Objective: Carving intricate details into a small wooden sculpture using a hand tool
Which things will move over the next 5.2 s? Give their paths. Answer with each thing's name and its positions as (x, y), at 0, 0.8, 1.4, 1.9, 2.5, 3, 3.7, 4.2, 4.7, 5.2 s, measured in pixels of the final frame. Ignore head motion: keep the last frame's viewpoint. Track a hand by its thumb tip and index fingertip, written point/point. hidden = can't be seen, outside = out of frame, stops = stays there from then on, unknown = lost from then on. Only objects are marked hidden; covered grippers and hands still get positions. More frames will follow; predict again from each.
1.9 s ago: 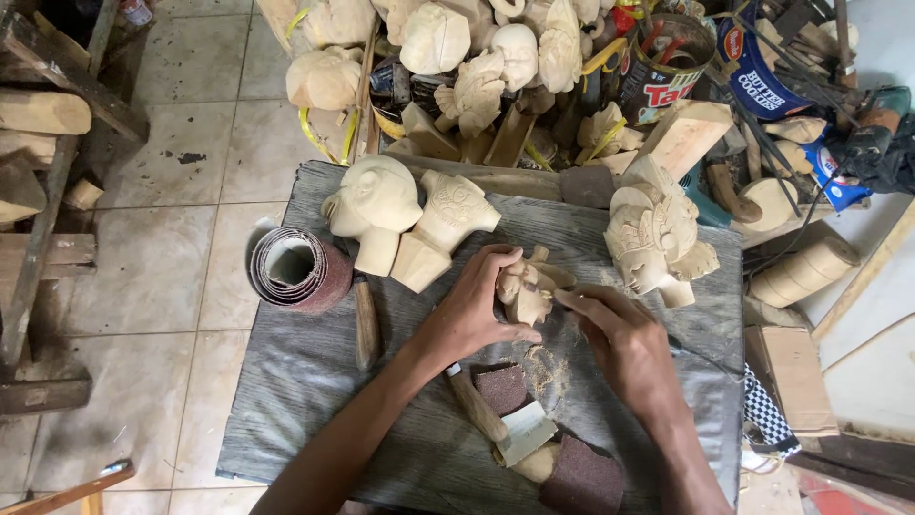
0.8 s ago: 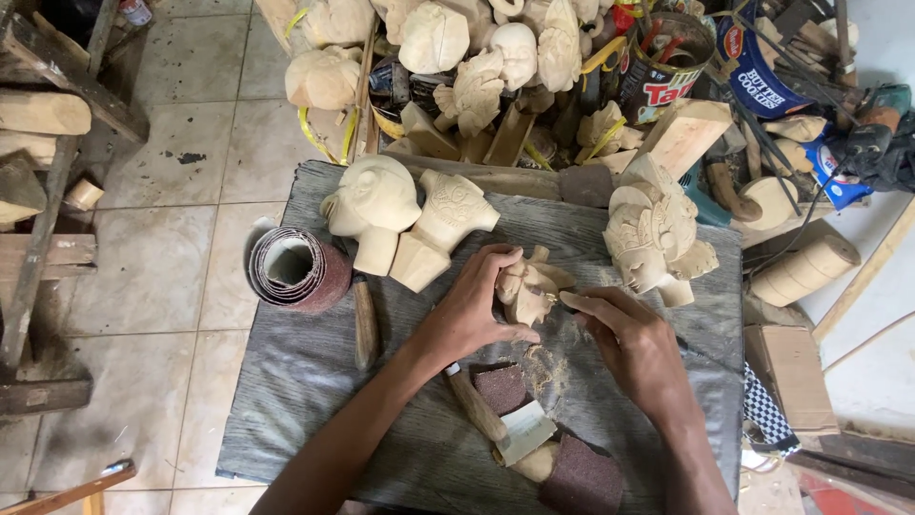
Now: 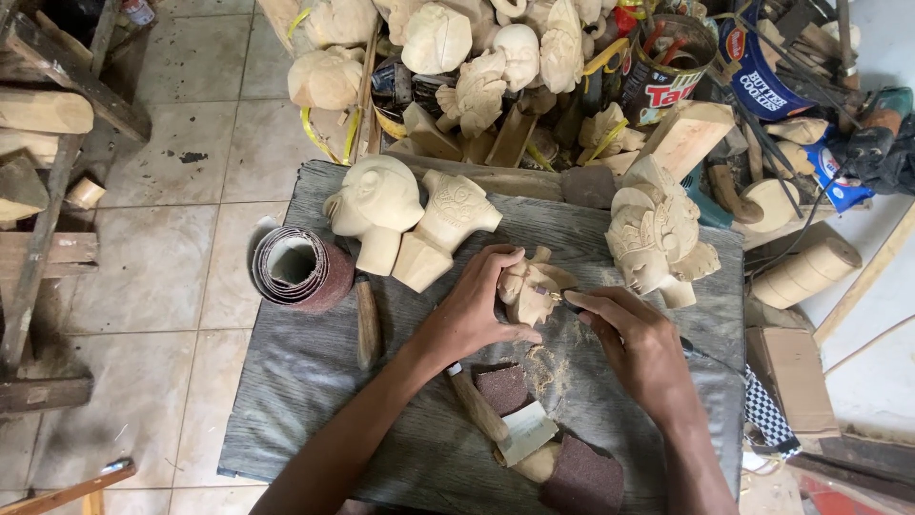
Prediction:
black corded rotary carving tool: (610, 313) (608, 316) (602, 320) (608, 310) (635, 295) (623, 293) (612, 307) (606, 303) (595, 315) (594, 315)
left hand: (539, 343)/(524, 254) (539, 341)/(525, 253) (538, 341)/(525, 254) (539, 342)/(522, 255) (537, 332)/(530, 246) (528, 320)/(527, 242) (527, 298)/(515, 231) (524, 300)/(529, 255) (526, 300)/(533, 255) (539, 305)/(539, 255)
right hand: (585, 315)/(570, 300) (578, 318)/(563, 303) (569, 322)/(552, 308) (579, 320)/(567, 303) (629, 289)/(635, 266) (618, 295)/(630, 274) (598, 306)/(604, 285) (594, 302)/(597, 282) (582, 313)/(578, 293) (584, 313)/(576, 289)

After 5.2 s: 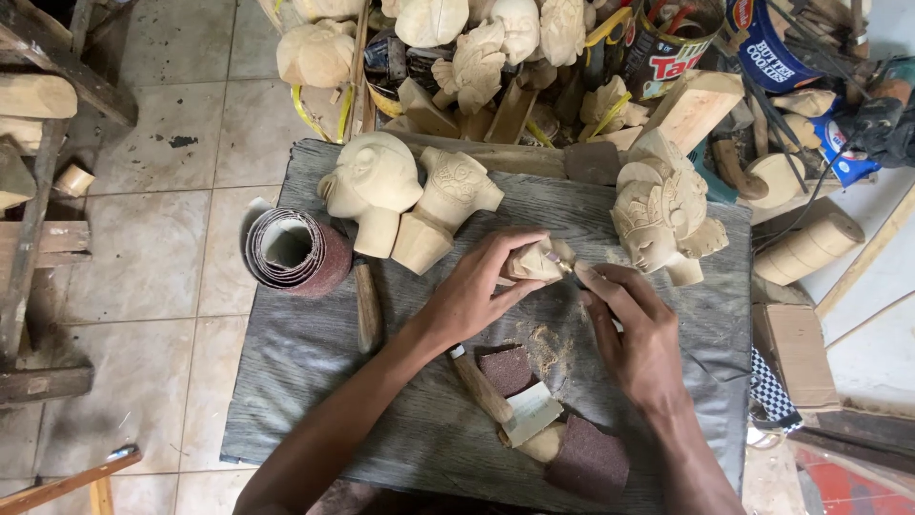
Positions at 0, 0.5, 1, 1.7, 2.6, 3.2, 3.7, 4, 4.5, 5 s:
small carved wooden puppet head: (536, 260) (537, 259) (537, 258) (537, 248) (529, 249) stops
black corded rotary carving tool: (599, 293) (598, 293) (598, 293) (632, 272) (616, 260) (605, 260) (588, 274) (589, 270) (596, 266) (602, 261)
left hand: (542, 284)/(542, 233) (540, 282)/(537, 235) (542, 283)/(538, 236) (541, 266)/(536, 214) stops
right hand: (589, 292)/(580, 267) (591, 293)/(579, 266) (586, 294)/(574, 266) (621, 280)/(627, 261) (599, 264)/(585, 251) (589, 266)/(567, 248) (571, 279)/(554, 264) (572, 275)/(553, 258) (579, 273)/(562, 255) (585, 271)/(569, 249)

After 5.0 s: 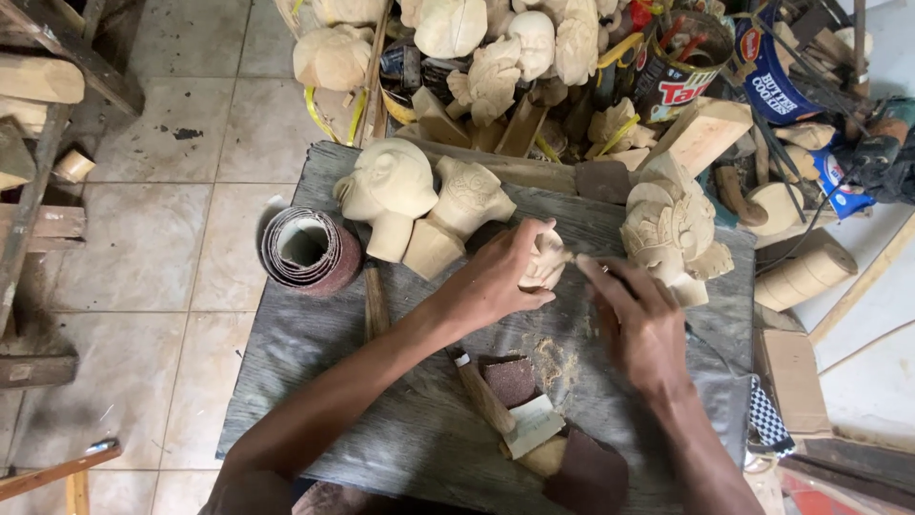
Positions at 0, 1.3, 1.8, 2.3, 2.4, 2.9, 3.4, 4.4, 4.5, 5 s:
black corded rotary carving tool: (613, 278) (612, 286) (605, 290) (610, 284) (597, 292) (592, 298) (595, 294) (603, 292) stops
right hand: (595, 286)/(581, 264) (592, 294)/(580, 282) (582, 295)/(574, 275) (586, 291)/(578, 264) (577, 298)/(567, 275) (568, 305)/(560, 286) (571, 299)/(560, 280) (579, 298)/(568, 279) (585, 293)/(570, 273) (591, 300)/(573, 282)

